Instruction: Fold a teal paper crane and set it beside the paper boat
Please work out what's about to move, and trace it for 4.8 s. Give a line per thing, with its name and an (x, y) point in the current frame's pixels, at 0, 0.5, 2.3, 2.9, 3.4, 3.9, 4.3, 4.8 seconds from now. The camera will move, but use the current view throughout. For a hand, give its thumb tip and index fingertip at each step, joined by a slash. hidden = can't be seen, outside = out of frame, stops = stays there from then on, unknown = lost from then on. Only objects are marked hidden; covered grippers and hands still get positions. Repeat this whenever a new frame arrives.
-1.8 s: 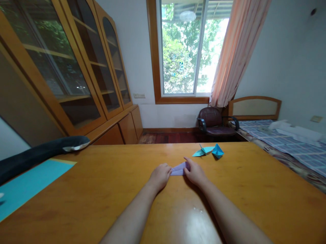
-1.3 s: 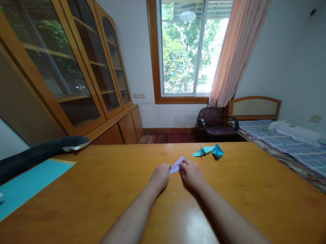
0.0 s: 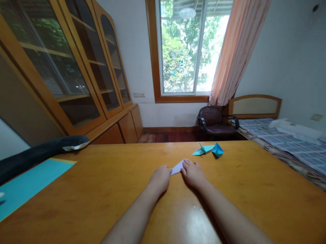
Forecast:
purple origami paper: (178, 168) (176, 170) (182, 169) (185, 165) (180, 167) stops
right hand: (182, 169)/(181, 162) (181, 169)/(177, 163) (183, 179)/(181, 169) (177, 179)/(176, 168) (177, 178)/(185, 164) unknown

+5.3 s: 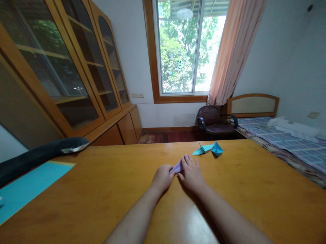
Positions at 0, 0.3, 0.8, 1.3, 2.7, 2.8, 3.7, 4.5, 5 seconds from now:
purple origami paper: (178, 167) (178, 169) (178, 174) (177, 172) (179, 175) (178, 175) (176, 171) (184, 159) (190, 157)
left hand: (176, 171)/(176, 172) (175, 172)/(174, 174) (175, 174)/(174, 177) (176, 173)/(174, 178) (175, 177)/(176, 180) (175, 177)/(175, 180) (173, 171)/(171, 175) (179, 168)/(181, 170) (178, 169)/(178, 177)
right hand: (180, 172)/(182, 158) (183, 168)/(179, 168) (183, 173)/(181, 177) (179, 174)/(179, 177) (183, 170)/(182, 174) (181, 172)/(181, 176) (182, 170)/(183, 175) (178, 165)/(179, 169) (187, 159)/(188, 164)

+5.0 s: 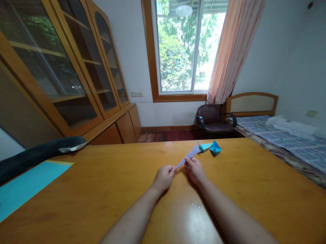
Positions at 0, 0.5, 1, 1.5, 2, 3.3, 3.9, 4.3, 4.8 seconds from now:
purple origami paper: (188, 156) (188, 156) (188, 156) (183, 157) (178, 155) (171, 154) (169, 152) (182, 147) (192, 149)
left hand: (176, 168)/(176, 175) (176, 168)/(174, 175) (175, 168)/(173, 177) (177, 171)/(174, 179) (177, 170)/(178, 178) (176, 167)/(176, 165) (175, 165)/(173, 167) stops
right hand: (185, 158)/(187, 162) (186, 157)/(187, 161) (186, 157)/(187, 161) (179, 163)/(181, 168) (175, 166)/(178, 165) (170, 172)/(171, 170) (172, 171)/(175, 171) (186, 161)/(186, 162) (198, 160)/(196, 161)

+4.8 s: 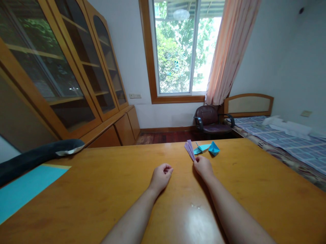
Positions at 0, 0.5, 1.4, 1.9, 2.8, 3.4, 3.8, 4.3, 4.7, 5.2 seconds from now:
purple origami paper: (191, 150) (192, 150) (193, 152) (193, 152) (191, 149) (192, 149) (190, 150) (171, 155) (165, 159) (169, 161)
right hand: (197, 162)/(195, 162) (196, 158)/(195, 156) (177, 174)/(174, 165) (174, 177)/(173, 166) (186, 163)/(184, 157) (190, 163)/(192, 157) (190, 164)/(191, 161) (183, 166)/(176, 163) (176, 169)/(172, 169) (178, 169)/(175, 163)

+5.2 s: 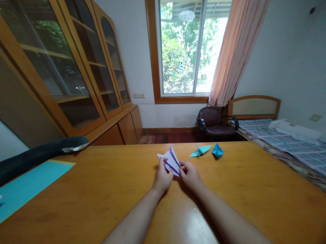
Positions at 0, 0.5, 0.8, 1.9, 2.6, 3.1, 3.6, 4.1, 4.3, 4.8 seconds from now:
purple origami paper: (172, 162) (175, 161) (175, 162) (176, 165) (174, 161) (176, 164) (174, 165) (174, 177) stops
left hand: (171, 171)/(168, 159) (169, 168)/(166, 157) (166, 169)/(166, 161) (165, 169)/(168, 167) (160, 162)/(162, 162) (167, 169)/(170, 169) (175, 178)/(175, 177) (173, 174)/(179, 170) (174, 176)/(180, 169) (174, 177)/(177, 167)
right hand: (181, 170)/(177, 164) (185, 172)/(178, 160) (186, 169)/(181, 162) (190, 165)/(189, 166) (189, 166)/(191, 167) (180, 173)/(177, 161) (183, 169)/(179, 167) (181, 174)/(175, 171) (182, 173)/(176, 169) (186, 168)/(182, 162)

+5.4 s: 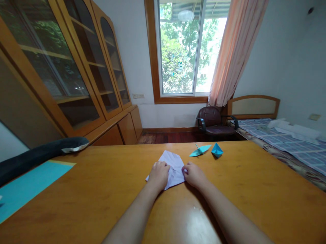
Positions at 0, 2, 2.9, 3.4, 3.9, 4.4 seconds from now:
purple origami paper: (172, 169) (168, 165) (168, 162) (168, 165) (169, 164) (172, 162)
right hand: (185, 172)/(182, 173) (186, 167)/(182, 160) (186, 166)/(186, 170) (186, 167)/(186, 171) (186, 167)/(185, 168) (180, 173)/(179, 174)

